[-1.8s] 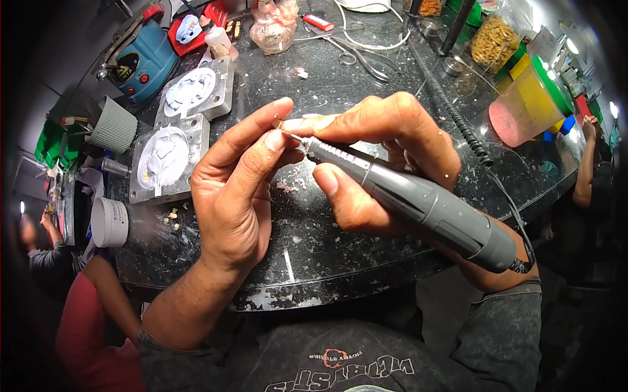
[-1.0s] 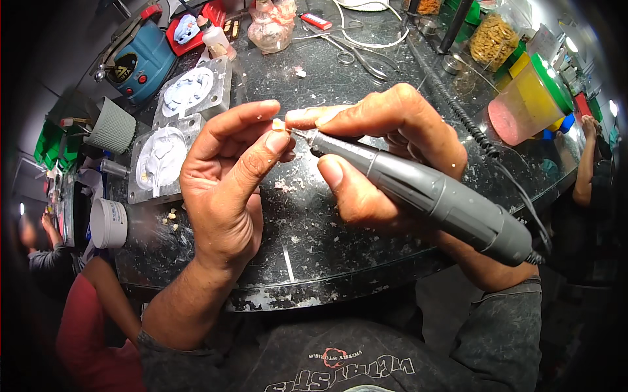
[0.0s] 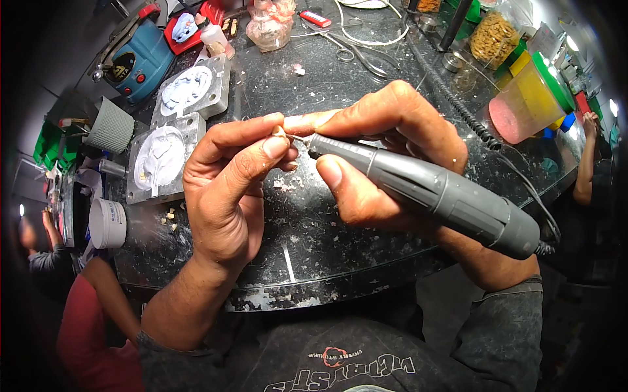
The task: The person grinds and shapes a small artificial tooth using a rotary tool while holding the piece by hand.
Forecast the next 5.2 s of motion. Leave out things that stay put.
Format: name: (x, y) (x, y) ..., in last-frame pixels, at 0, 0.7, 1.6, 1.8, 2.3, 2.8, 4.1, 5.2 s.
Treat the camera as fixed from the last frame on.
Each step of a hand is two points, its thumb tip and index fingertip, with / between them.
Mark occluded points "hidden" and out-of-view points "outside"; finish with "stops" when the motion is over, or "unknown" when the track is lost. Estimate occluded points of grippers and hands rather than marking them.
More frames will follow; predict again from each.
gray rotary tool: (428, 189) (430, 187) (426, 187) (426, 186) (430, 188) (424, 190) (422, 107) (402, 113)
left hand: (263, 146)/(269, 115) (261, 149)/(266, 119) (259, 148)/(268, 117) (259, 147)/(266, 118) (253, 140)/(268, 112) (254, 139)/(269, 108) (180, 219)/(173, 219) (175, 128)/(162, 124)
right hand: (317, 165)/(327, 122) (315, 167)/(328, 126) (316, 160)/(325, 123) (312, 166)/(323, 122) (317, 163)/(330, 122) (310, 164)/(322, 122) (333, 83)/(340, 78) (318, 104)/(325, 84)

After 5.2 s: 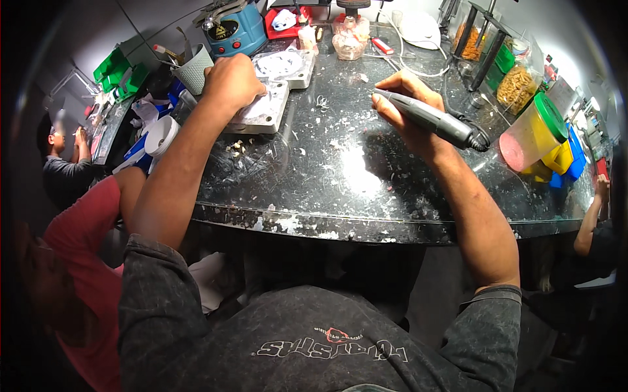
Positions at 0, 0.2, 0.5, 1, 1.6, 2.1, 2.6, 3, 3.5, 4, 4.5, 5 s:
gray rotary tool: (428, 117) (422, 116) (422, 117) (429, 122) (426, 140) (417, 144) (417, 142) (418, 140) (444, 138) (423, 141) (425, 142) (429, 139)
small artificial tooth: hidden hidden hidden (325, 73) (363, 89) (368, 97) (363, 98) (365, 98) (354, 96) (355, 98) (362, 98) (363, 101)
left hand: (261, 89)/(251, 83) (258, 82)/(256, 75) (260, 83)/(258, 78) (313, 74)/(311, 73) (352, 91)/(359, 85) (347, 97)/(363, 97) (352, 102)/(362, 93) (354, 102)/(367, 96) (330, 96)/(349, 89) (335, 99)/(351, 92) (348, 101)/(356, 89) (351, 102)/(360, 89)
right hand: (376, 97)/(383, 87) (373, 98)/(380, 88) (373, 100)/(380, 88) (372, 99)/(379, 86) (373, 102)/(383, 67) (379, 102)/(378, 77) (373, 107)/(373, 83) (371, 108)/(378, 84) (388, 109)/(378, 87) (377, 111)/(379, 83) stops

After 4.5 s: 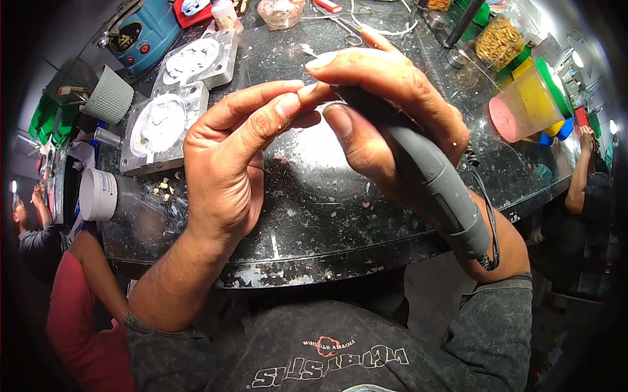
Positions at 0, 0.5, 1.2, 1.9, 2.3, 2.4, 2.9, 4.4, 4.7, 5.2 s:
gray rotary tool: (420, 162) (428, 162) (437, 168) (438, 166) (436, 164) (438, 167) (437, 167) (437, 168) (436, 169) (450, 153)
small artificial tooth: (301, 94) (304, 99) (291, 100) (290, 100) (290, 102) (289, 103) (290, 103) (292, 101) (290, 101) (288, 95)
left hand: (280, 106)/(289, 80) (284, 107)/(296, 80) (262, 108)/(279, 78) (264, 109)/(276, 84) (263, 111)/(275, 84) (263, 111)/(274, 84) (262, 112)/(274, 85) (264, 115)/(272, 87) (264, 116)/(271, 87) (263, 105)/(278, 76)
right hand: (334, 107)/(328, 67) (333, 109)/(327, 71) (339, 127)/(356, 93) (330, 128)/(351, 92) (325, 126)/(347, 96) (318, 128)/(344, 95) (328, 123)/(347, 98) (313, 134)/(337, 100) (312, 136)/(339, 97) (344, 110)/(364, 75)

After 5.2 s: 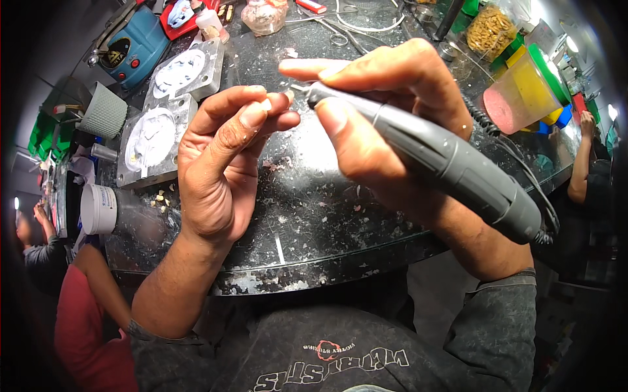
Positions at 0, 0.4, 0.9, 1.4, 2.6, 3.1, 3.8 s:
gray rotary tool: (437, 154) (415, 174) (413, 175) (421, 174) stops
right hand: (322, 116)/(338, 78) (301, 136)/(320, 95) (298, 141)/(315, 96) (295, 139)/(320, 95) (299, 141)/(323, 98) (301, 143)/(324, 100) (299, 141)/(320, 104)

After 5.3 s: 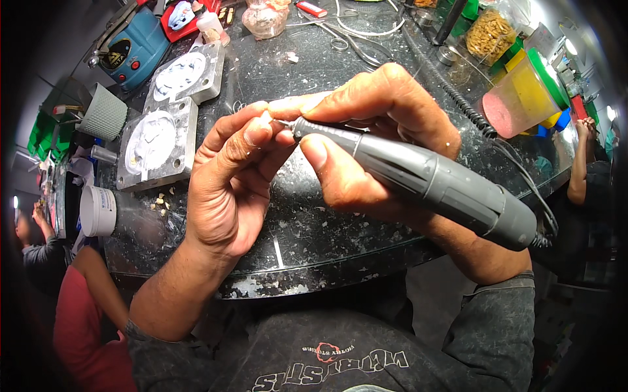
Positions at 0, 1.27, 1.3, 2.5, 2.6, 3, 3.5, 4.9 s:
gray rotary tool: (422, 177) (420, 170) (423, 172) (422, 170) (423, 169) (418, 176) (408, 185) (425, 175)
small artificial tooth: (266, 117) (273, 108) (275, 106) (270, 103) (264, 104) (267, 110) (265, 109) (269, 116)
left hand: (241, 131)/(252, 101) (250, 119)/(264, 97) (250, 119)/(264, 96) (248, 121)/(250, 86) (243, 119)/(251, 90) (241, 124)/(251, 93) (246, 122)/(262, 90) (255, 131)/(257, 93)
right hand: (301, 145)/(316, 108) (314, 132)/(331, 91) (315, 135)/(332, 94) (325, 136)/(337, 85) (328, 134)/(342, 80) (323, 139)/(342, 84) (314, 155)/(331, 98) (332, 143)/(335, 102)

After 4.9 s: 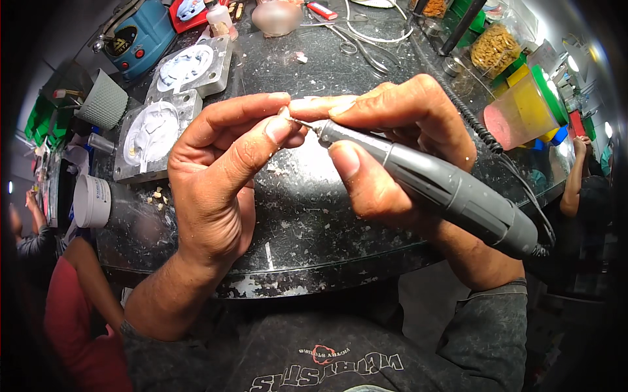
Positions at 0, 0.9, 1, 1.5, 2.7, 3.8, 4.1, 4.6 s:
left hand: (269, 128)/(273, 89) (267, 139)/(276, 100) stops
right hand: (346, 147)/(354, 106) (345, 145)/(351, 107) (344, 145)/(352, 107) (338, 144)/(352, 106) (346, 146)/(356, 107) (334, 143)/(348, 106) (332, 143)/(347, 106) (342, 143)/(350, 108)

